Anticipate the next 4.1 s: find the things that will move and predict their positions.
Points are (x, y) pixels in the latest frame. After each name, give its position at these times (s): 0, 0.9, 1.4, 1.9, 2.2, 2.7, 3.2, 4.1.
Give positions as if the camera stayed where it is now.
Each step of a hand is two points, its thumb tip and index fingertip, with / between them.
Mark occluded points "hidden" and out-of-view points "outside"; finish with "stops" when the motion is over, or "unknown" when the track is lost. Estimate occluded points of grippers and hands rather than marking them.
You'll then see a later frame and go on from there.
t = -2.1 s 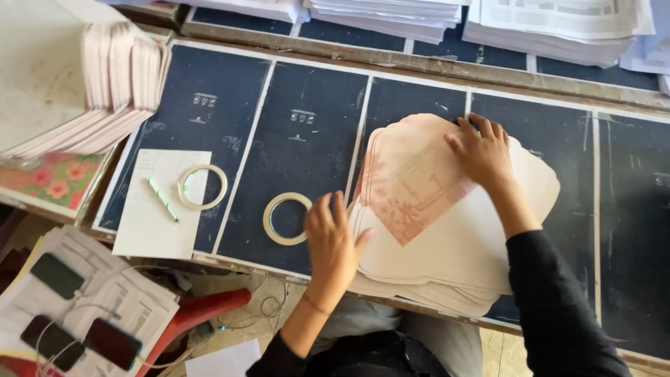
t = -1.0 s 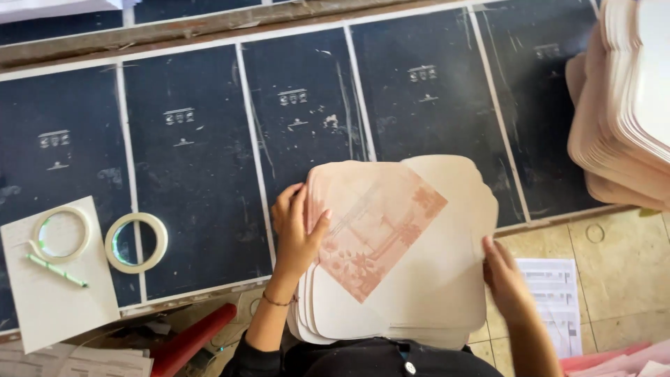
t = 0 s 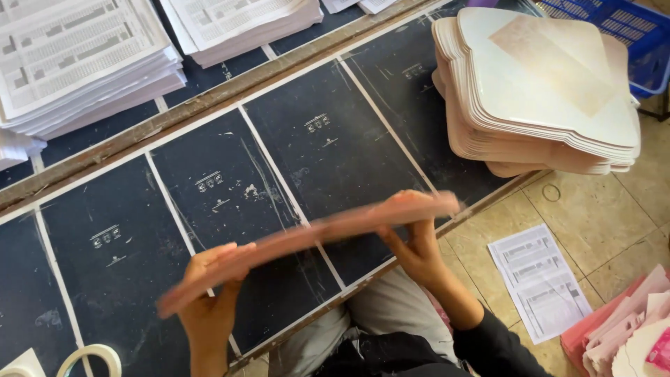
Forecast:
stack of pink and white envelope blanks: (312, 239) (310, 233) (315, 231) (314, 231) (285, 203) (284, 197) (309, 238) (336, 188)
batch of pink and white envelope blanks: (546, 75) (541, 74) (542, 79) (299, 136) (292, 297) (312, 267) (308, 255) hidden
left hand: (240, 265)/(231, 249) (258, 229)/(249, 262) (265, 228)/(248, 262) (242, 225)/(246, 246) (180, 238)/(245, 224) (171, 251)/(228, 233) (183, 300)/(223, 265) (275, 280)/(223, 249)
right hand: (384, 229)/(395, 200) (478, 116)/(484, 110) (541, 46)/(536, 40) (529, 111)/(491, 122) (397, 269)/(381, 270) (410, 297)/(390, 271) (355, 200)/(372, 167) (395, 163)/(397, 138)

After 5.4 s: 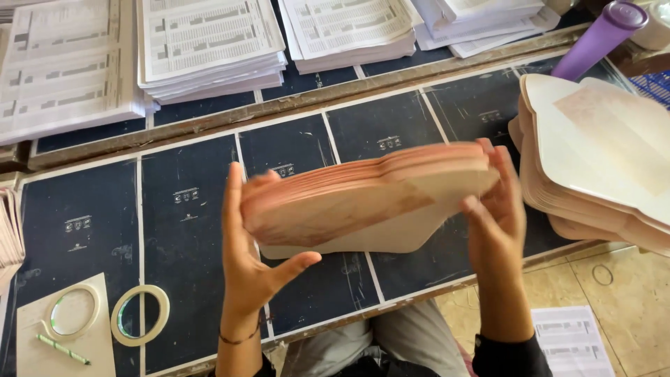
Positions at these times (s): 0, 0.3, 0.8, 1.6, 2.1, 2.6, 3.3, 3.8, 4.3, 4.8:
stack of pink and white envelope blanks: (368, 199) (374, 224) (365, 218) (376, 214) (367, 211) (375, 193) (387, 197) (388, 215) (352, 238) (360, 240)
left hand: (314, 255)/(230, 169) (308, 256)/(232, 186) (315, 270)/(261, 190) (319, 248)/(289, 185) (305, 244)/(263, 170) (315, 226)/(275, 168) (318, 246)/(279, 194) (285, 256)/(271, 238) (289, 260)/(248, 221) (305, 262)/(262, 223)
right hand: (470, 202)/(500, 150) (458, 219)/(488, 168) (450, 204)/(466, 164) (442, 224)/(476, 160) (466, 222)/(488, 162) (547, 247)/(622, 117) (291, 226)/(331, 199) (365, 240)/(394, 205) (442, 224)/(430, 182) (303, 313)/(332, 214)

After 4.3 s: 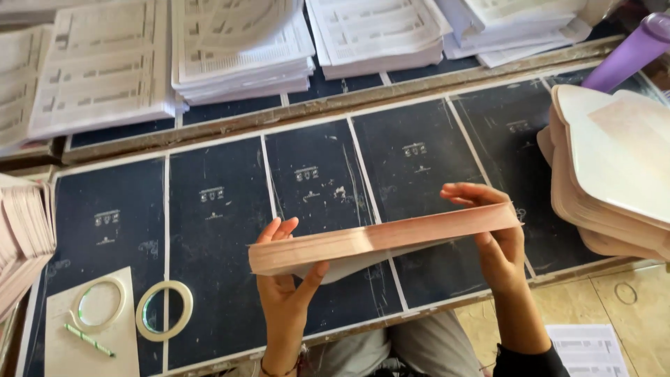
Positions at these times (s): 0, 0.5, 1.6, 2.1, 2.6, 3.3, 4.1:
stack of pink and white envelope blanks: (385, 241) (391, 244) (420, 238) (420, 230) (421, 225) (423, 233) (414, 236)
left hand: (321, 261)/(279, 221) (335, 264)/(292, 224) (352, 290)/(282, 206) (360, 287)/(306, 212) (355, 267)/(293, 193) (352, 273)/(310, 215) (338, 258)/(316, 221)
right hand: (480, 230)/(464, 187) (346, 313)/(380, 215) (521, 229)/(521, 182) (527, 239)/(532, 175) (530, 222)/(549, 165) (515, 230)/(519, 196) (513, 234)/(516, 205)

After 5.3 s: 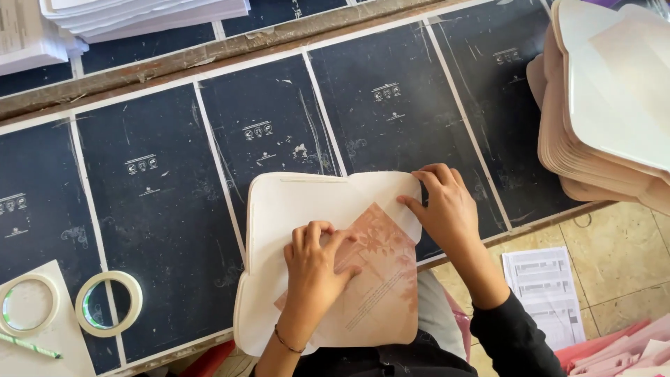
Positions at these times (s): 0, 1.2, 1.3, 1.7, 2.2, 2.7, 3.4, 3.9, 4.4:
stack of pink and white envelope blanks: (330, 262) (328, 266) (326, 265) (326, 267) (321, 265) (320, 269) (317, 270) (312, 274) (323, 279)
left hand: (359, 272)/(353, 240) (336, 256)/(363, 228) (333, 239)/(365, 226) (363, 278)/(353, 235) (355, 267)/(332, 237) (337, 260)/(360, 233) (331, 269)/(351, 244) (340, 279)/(343, 258) (369, 221)/(370, 219)
right hand: (402, 198)/(418, 176) (406, 199)/(415, 167) (402, 201)/(414, 169) (406, 201)/(418, 181) (339, 258)/(350, 213) (400, 200)/(411, 172) (405, 206)/(409, 189) (329, 269)/(335, 218) (375, 274)/(383, 221)

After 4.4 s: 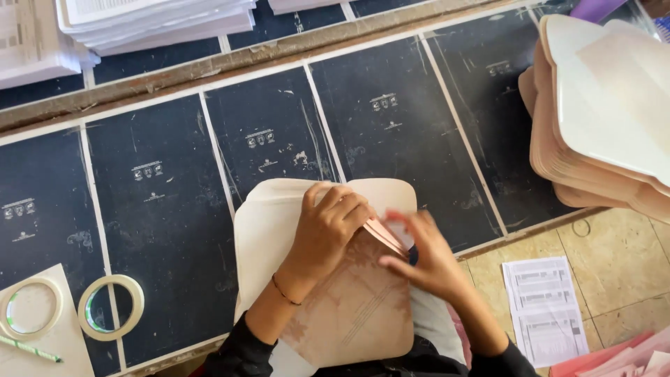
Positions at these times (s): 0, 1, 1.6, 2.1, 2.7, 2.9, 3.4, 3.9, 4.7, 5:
stack of pink and white envelope blanks: (327, 272) (332, 257) (333, 254) (332, 256) (331, 258) (332, 255) (329, 261) stops
left hand: (371, 215)/(373, 213) (355, 249)/(358, 229) (363, 252)/(358, 235) (357, 252)/(373, 223) (365, 258)/(366, 230) (357, 256)/(358, 232) (366, 264)/(368, 229) (341, 241)/(365, 230) (347, 243)/(368, 222) (369, 225)/(379, 218)
right hand: (378, 268)/(385, 216) (400, 186)/(410, 164) (365, 219)/(371, 191) (379, 209)/(379, 186) (410, 198)/(417, 183) (379, 214)/(381, 211) (393, 214)/(378, 190) (402, 202)/(417, 176) (382, 229)/(374, 178) (400, 210)/(411, 175)

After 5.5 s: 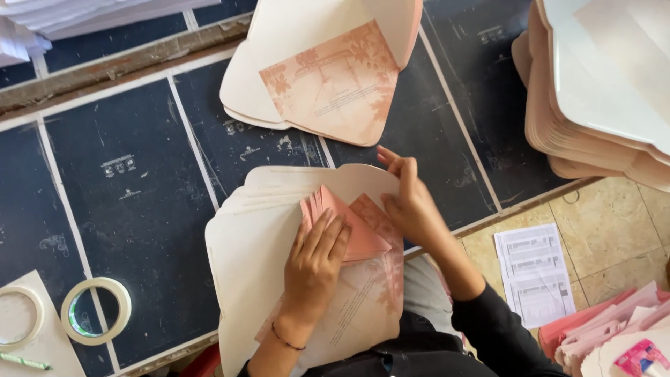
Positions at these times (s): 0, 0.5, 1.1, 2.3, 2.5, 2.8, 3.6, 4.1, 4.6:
stack of pink and white envelope blanks: (309, 264) (309, 263) (324, 153) (368, 143) (350, 141) (366, 180) (359, 200) (333, 171) (358, 221)
left hand: (343, 240)/(348, 228) (344, 235)/(360, 215) (326, 214)/(315, 218) (269, 180)/(213, 100) (276, 197)/(204, 123) (295, 243)/(197, 149) (267, 260)/(195, 169) (249, 210)/(249, 196) (313, 286)/(332, 291)
right hand: (383, 198)/(390, 178) (362, 227)/(355, 181) (411, 136)/(424, 156) (458, 151)/(488, 99) (444, 184)/(466, 96) (451, 191)/(464, 133) (454, 173)/(461, 143) (420, 111)/(424, 107) (404, 119)/(415, 81)

